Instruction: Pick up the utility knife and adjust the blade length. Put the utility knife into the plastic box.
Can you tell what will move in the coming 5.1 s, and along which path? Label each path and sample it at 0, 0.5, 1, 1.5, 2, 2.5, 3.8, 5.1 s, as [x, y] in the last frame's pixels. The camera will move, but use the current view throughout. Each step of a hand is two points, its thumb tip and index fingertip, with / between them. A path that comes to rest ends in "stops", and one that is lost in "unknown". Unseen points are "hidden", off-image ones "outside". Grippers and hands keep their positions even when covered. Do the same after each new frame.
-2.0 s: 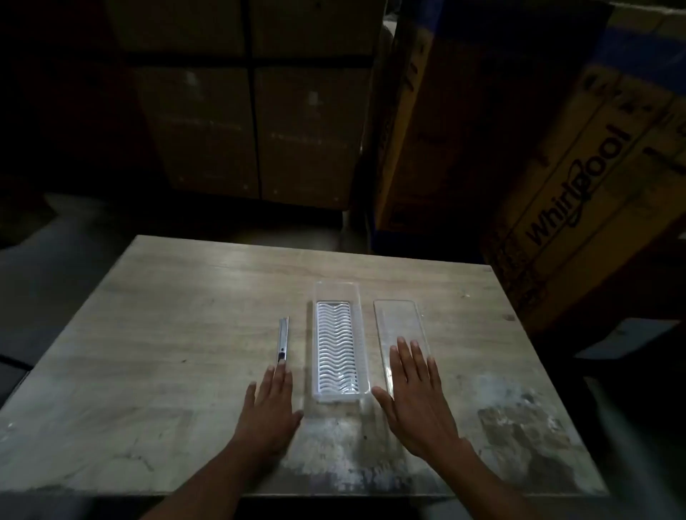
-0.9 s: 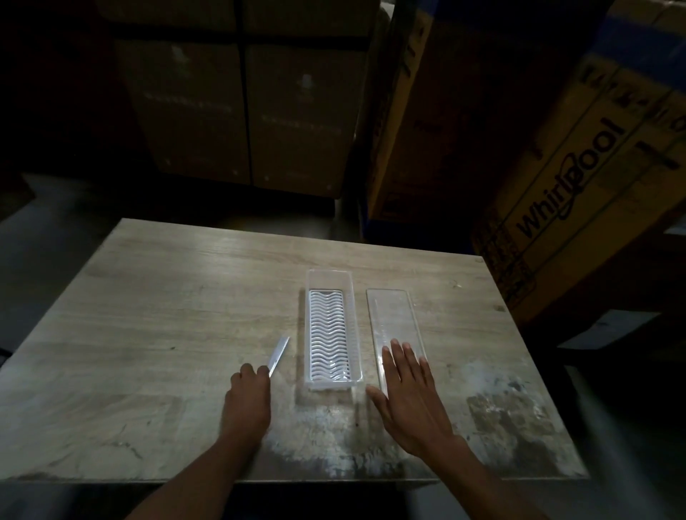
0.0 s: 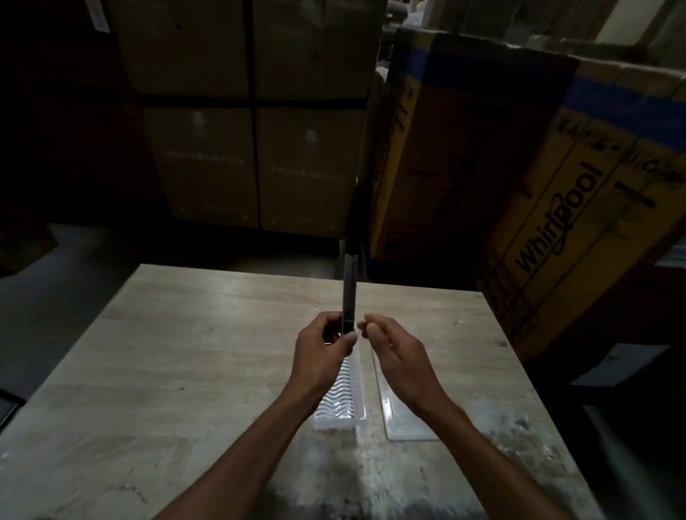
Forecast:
silver utility knife: [348, 302] [364, 298] [378, 293] [399, 285] [403, 291] [400, 296] [384, 305] [349, 346]
left hand: [354, 335]/[352, 318] [369, 322]/[368, 323] [379, 334]/[375, 328] [396, 339]/[392, 335] [400, 344]/[396, 339] [403, 340]/[403, 332] [382, 321]/[395, 320] [357, 364]/[355, 370]
right hand: [369, 327]/[362, 316] [368, 318]/[366, 279] [383, 293]/[396, 240] [407, 274]/[427, 217] [411, 280]/[434, 218] [402, 303]/[423, 236] [384, 340]/[402, 278] [348, 377]/[354, 371]

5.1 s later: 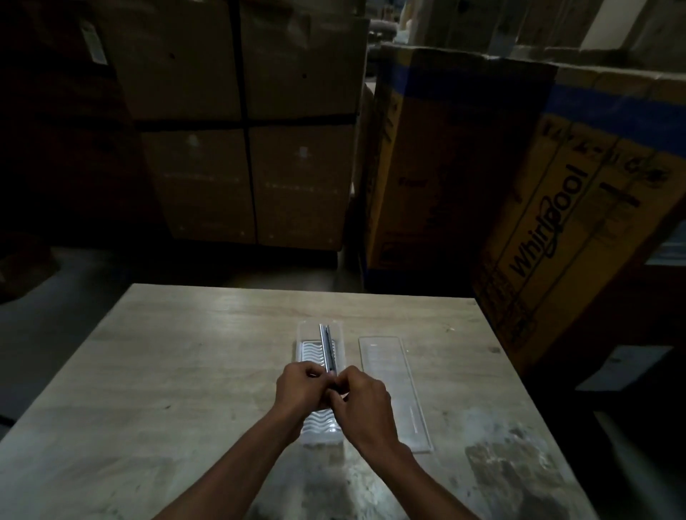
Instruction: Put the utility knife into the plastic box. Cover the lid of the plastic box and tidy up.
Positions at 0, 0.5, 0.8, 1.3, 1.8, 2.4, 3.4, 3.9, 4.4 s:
silver utility knife: [329, 358] [328, 369] [325, 383] [320, 379] [321, 380] [323, 389] stops
clear plastic lid: [394, 390] [394, 390] [394, 390] [394, 390] [394, 390] [394, 390] [358, 340] [327, 357] [326, 373]
left hand: [337, 376]/[335, 382] [311, 363]/[310, 369] [295, 350]/[276, 329] [284, 345]/[262, 308] [278, 349]/[258, 317] [273, 363]/[253, 338] [285, 388]/[278, 386] [288, 366]/[292, 388] [312, 390]/[301, 395]
right hand: [327, 389]/[333, 384] [322, 385]/[328, 381] [325, 392]/[328, 387] [327, 390]/[322, 385] [327, 394]/[322, 389] [349, 360]/[349, 365] [370, 366]/[377, 350] [342, 381]/[353, 363] [345, 404]/[356, 379]

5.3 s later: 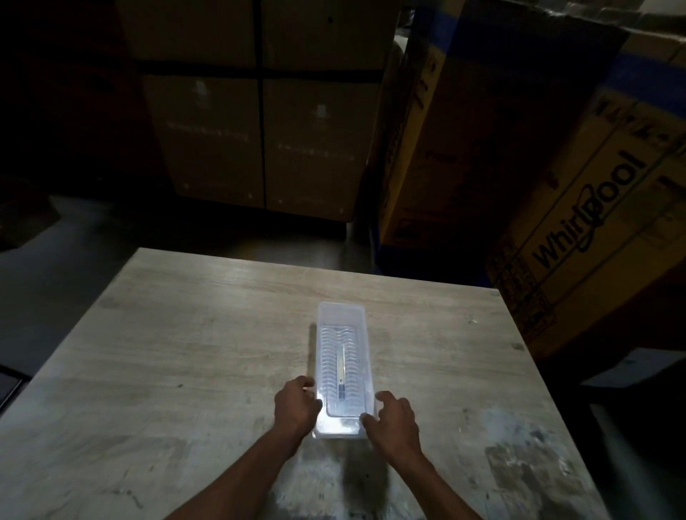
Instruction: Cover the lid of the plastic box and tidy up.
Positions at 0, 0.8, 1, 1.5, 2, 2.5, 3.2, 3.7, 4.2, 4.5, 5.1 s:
left hand: [319, 405]/[314, 386] [321, 428]/[315, 427] [322, 428]/[315, 428] [321, 425]/[314, 422] [331, 386]/[316, 351] [332, 370]/[326, 335] [320, 374]/[324, 339] [321, 375]/[324, 325] [322, 375]/[326, 316] stops
right hand: [363, 411]/[376, 393] [370, 425]/[374, 435] [370, 425]/[372, 433] [370, 425]/[370, 431] [370, 418]/[376, 403] [360, 384]/[368, 350] [373, 383]/[364, 339] [373, 384]/[365, 338] [372, 385]/[362, 325] [370, 384]/[363, 317] [372, 380]/[366, 316]

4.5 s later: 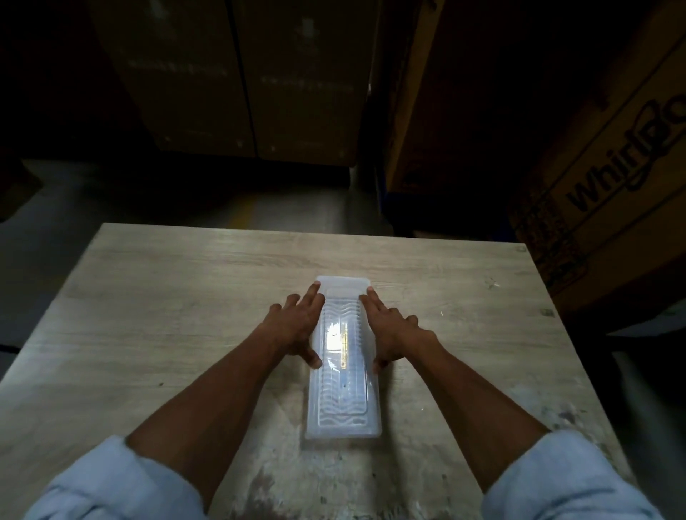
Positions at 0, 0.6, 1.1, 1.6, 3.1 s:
left hand: [319, 367]/[324, 294] [319, 367]/[322, 291] [319, 364]/[320, 301] [321, 371]/[320, 340] [315, 443]/[319, 358]
right hand: [374, 373]/[364, 294] [377, 368]/[367, 292] [377, 372]/[366, 299] [382, 364]/[369, 331] [365, 421]/[369, 346]

